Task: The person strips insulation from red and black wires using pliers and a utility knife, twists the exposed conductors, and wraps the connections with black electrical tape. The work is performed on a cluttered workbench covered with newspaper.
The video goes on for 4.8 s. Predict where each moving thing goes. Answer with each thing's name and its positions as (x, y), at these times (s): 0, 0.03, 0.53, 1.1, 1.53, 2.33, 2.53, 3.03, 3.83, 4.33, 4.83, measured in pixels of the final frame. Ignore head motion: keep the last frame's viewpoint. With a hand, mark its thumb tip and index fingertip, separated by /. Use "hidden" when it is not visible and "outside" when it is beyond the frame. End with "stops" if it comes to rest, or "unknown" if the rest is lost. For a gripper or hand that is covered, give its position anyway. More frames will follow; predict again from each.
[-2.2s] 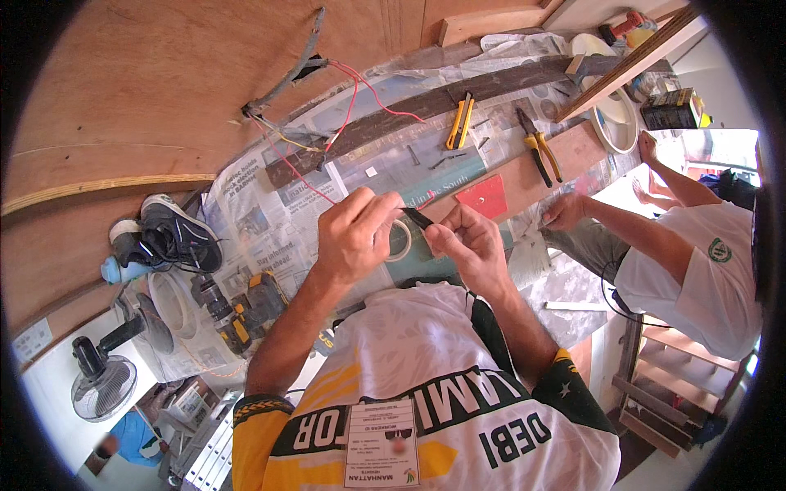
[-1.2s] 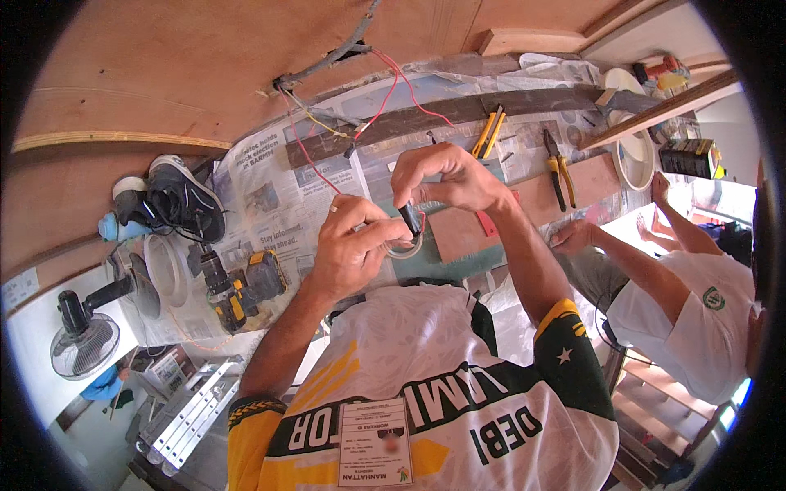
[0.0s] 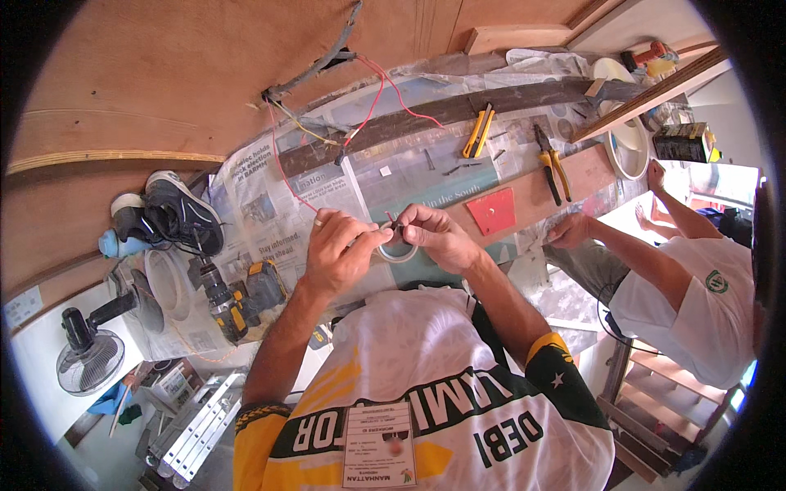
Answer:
black electrical tape strip: (400, 230) (400, 229) (408, 230) (424, 226) (443, 222) (396, 211) (402, 210) (368, 208) (255, 201) (262, 175) (348, 165)
long thin red wire: (295, 194) (294, 193) (306, 191) (319, 179) (307, 182) (238, 204) (241, 206) (229, 186) (200, 187) (197, 166) (245, 132)
left hand: (375, 236)/(386, 234) (376, 236)/(386, 234) (393, 234)/(392, 228) (408, 228)/(403, 217) (410, 229)/(397, 212) (350, 222)/(336, 222) (362, 229)/(342, 217) (303, 219)/(300, 216) (191, 226)/(202, 218) (220, 224)/(192, 208) (175, 199)/(186, 196)
right hand: (409, 230)/(400, 233) (408, 231)/(402, 233) (414, 242)/(420, 242) (428, 232)/(430, 227) (409, 220)/(403, 206) (353, 214)/(355, 207) (358, 214)/(361, 205) (322, 218)/(318, 199) (228, 223)/(232, 214) (221, 200)/(228, 194) (204, 209)/(210, 205)

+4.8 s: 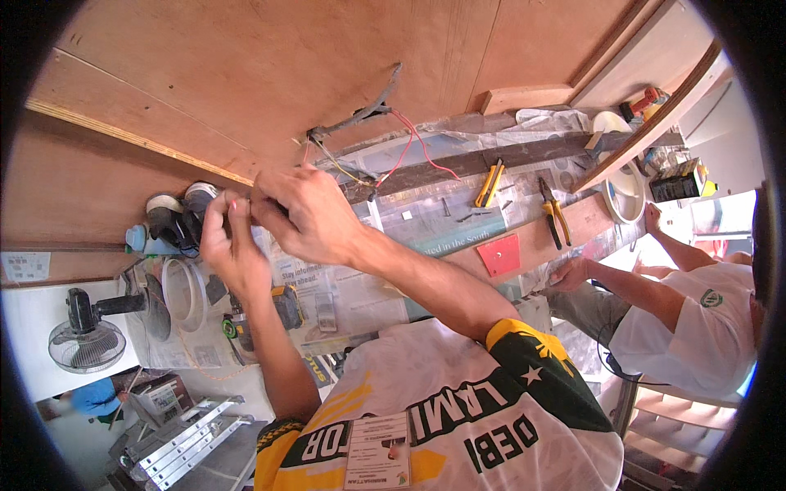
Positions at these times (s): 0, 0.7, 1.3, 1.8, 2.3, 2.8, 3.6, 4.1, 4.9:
black electrical tape strip: (387, 194) (456, 202) (504, 241) (542, 241) (545, 239) (474, 221) (468, 196) (484, 186) (456, 193)
long thin red wire: (305, 156) (255, 193) (314, 210) (351, 182) stops
short red wire: (426, 152) (426, 152) (426, 152) (426, 152) (415, 143) (444, 153) (425, 139) (423, 141) (410, 154)
left hand: (236, 196)/(244, 198) (209, 160)/(196, 157) (404, 233)/(409, 222) (446, 243)/(457, 231) (451, 169)/(450, 167) (463, 163)/(465, 152) (461, 165)/(473, 158) (459, 170)/(469, 163) (437, 197)/(449, 188)
right hand: (264, 209)/(270, 207) (450, 216)/(451, 196) (517, 257)/(524, 239) (543, 244)/(541, 236) (542, 245)/(549, 226) (484, 194)/(483, 196) (478, 171)/(490, 183) (470, 178)/(473, 171) (469, 189)/(464, 182)

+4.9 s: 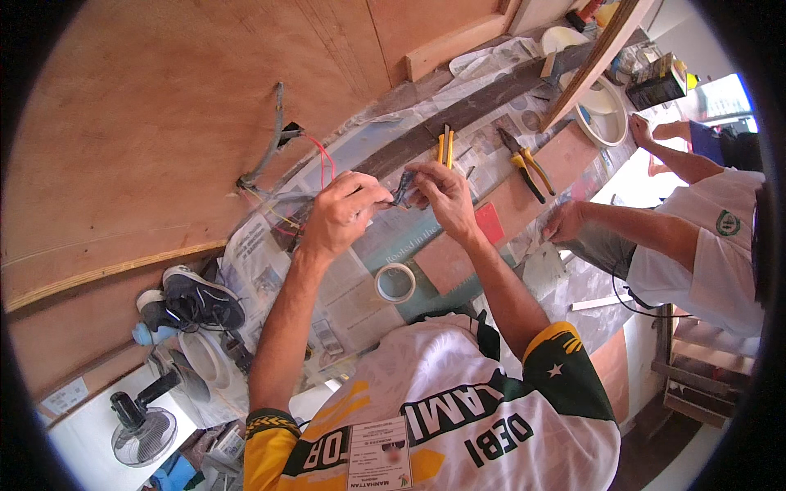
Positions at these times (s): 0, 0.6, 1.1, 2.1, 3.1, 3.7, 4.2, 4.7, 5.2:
black electrical tape strip: (404, 187) (413, 162) (406, 198) (408, 189) (394, 194) (429, 173) (398, 185) (406, 204) (407, 195)
left hand: (380, 205)/(388, 194) (378, 189)/(385, 180) (371, 178)/(389, 159) (380, 179)/(384, 173) (388, 210)/(383, 203) (382, 200)/(382, 188) (377, 200)/(387, 188) (385, 198)/(395, 188) (389, 200)/(390, 191)
right hand: (416, 178)/(410, 171) (422, 145)/(442, 126) (426, 247)/(429, 227) (412, 200)/(413, 205) (442, 162)/(439, 158) (414, 203)/(410, 197) (422, 211)/(416, 189) (408, 215)/(406, 232) (413, 190)/(416, 187)

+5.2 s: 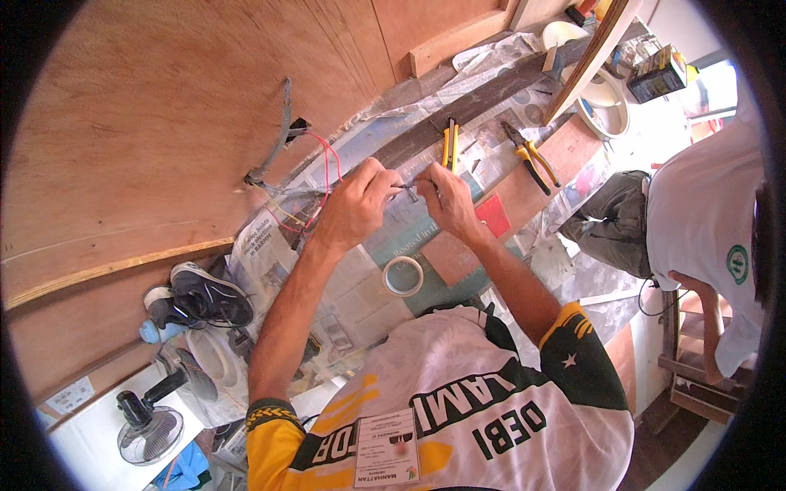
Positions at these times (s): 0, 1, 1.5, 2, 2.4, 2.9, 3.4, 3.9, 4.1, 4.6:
black electrical tape strip: (414, 187) (405, 184) (413, 195) (415, 187) (418, 168) (411, 182) (416, 192) (407, 181) stops
right hand: (419, 182)/(423, 179) (429, 211)/(434, 182) (412, 204)/(414, 220) (419, 178)/(420, 178) (421, 181)/(399, 174) (429, 194)/(430, 171) (419, 206)/(412, 212) (410, 172)/(399, 165) (414, 189)/(387, 176) (419, 200)/(419, 182)

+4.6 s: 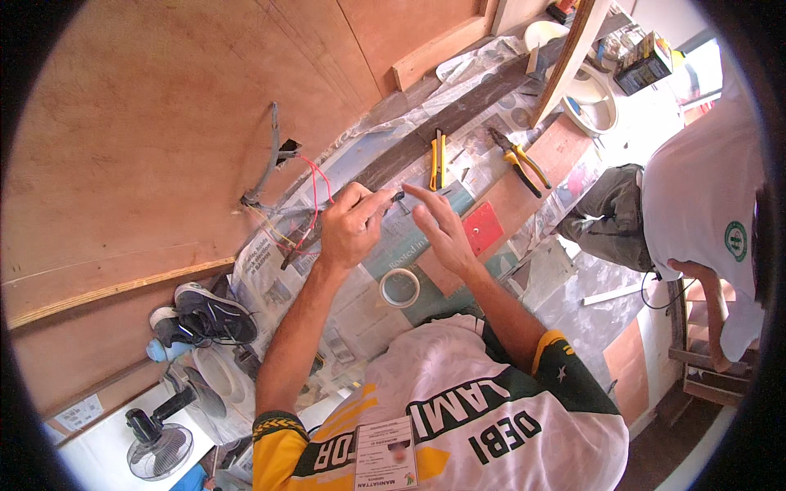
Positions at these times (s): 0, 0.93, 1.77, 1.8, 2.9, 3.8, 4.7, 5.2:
black electrical tape strip: (399, 196) (398, 193) (401, 191) (400, 189) (341, 206) hidden hidden (494, 221)
short red wire: (328, 185) (328, 189) (329, 187) (330, 186) (320, 176) hidden (329, 154) (343, 151)
left hand: (384, 203)/(393, 189) (386, 213)/(386, 207) (384, 196)/(389, 188) (384, 195)/(389, 187) (344, 214)/(334, 206) (344, 91)/(345, 93) (334, 77)/(313, 65) (377, 116)/(367, 112)
right hand: (409, 213)/(409, 196) (408, 184)/(407, 179) (414, 182)/(406, 182) (410, 187)/(402, 191) (340, 211)/(352, 221) (351, 118)/(353, 116) (460, 239)/(455, 216) (498, 226)/(497, 219)

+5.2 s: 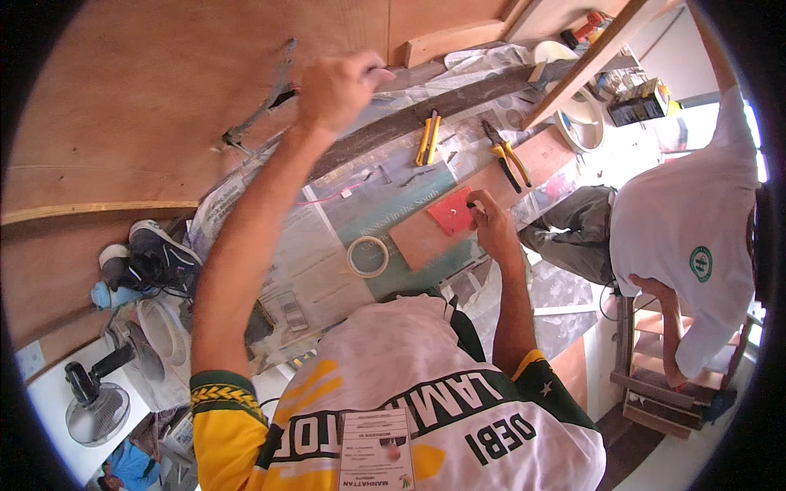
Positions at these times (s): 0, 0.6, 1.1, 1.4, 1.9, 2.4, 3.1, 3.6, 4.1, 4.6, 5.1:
black electrical tape strip: (473, 205) (486, 193) (487, 190) (485, 195) (480, 203) stops
long thin red wire: (314, 201) (314, 201) (314, 201) (314, 201) (286, 202) (288, 205) (302, 204) stops
spliced yellow, grey and red wires with taped joint: (273, 178) (273, 178) (273, 178) (273, 178) (273, 178) (273, 178) (272, 166) (272, 135) (272, 117) (288, 133) (277, 137)
left hand: (390, 76)/(380, 71) (399, 195)/(406, 185) (332, 238)/(330, 234) (294, 215)/(290, 212) (265, 194)/(261, 190) (288, 206)/(275, 204) (300, 181)/(300, 170) (299, 165)/(312, 153) (301, 155)/(309, 145) (309, 167)/(315, 155) (306, 177)/(305, 150)
right hand: (475, 211)/(475, 205) (482, 204)/(492, 180) (480, 193)/(488, 174) (443, 180)/(444, 172) (396, 172)/(396, 169) (356, 206)/(355, 215) (316, 182)/(314, 194) (337, 164)/(332, 162) (352, 157)/(342, 147) (339, 168)/(337, 162) (340, 167)/(334, 162)

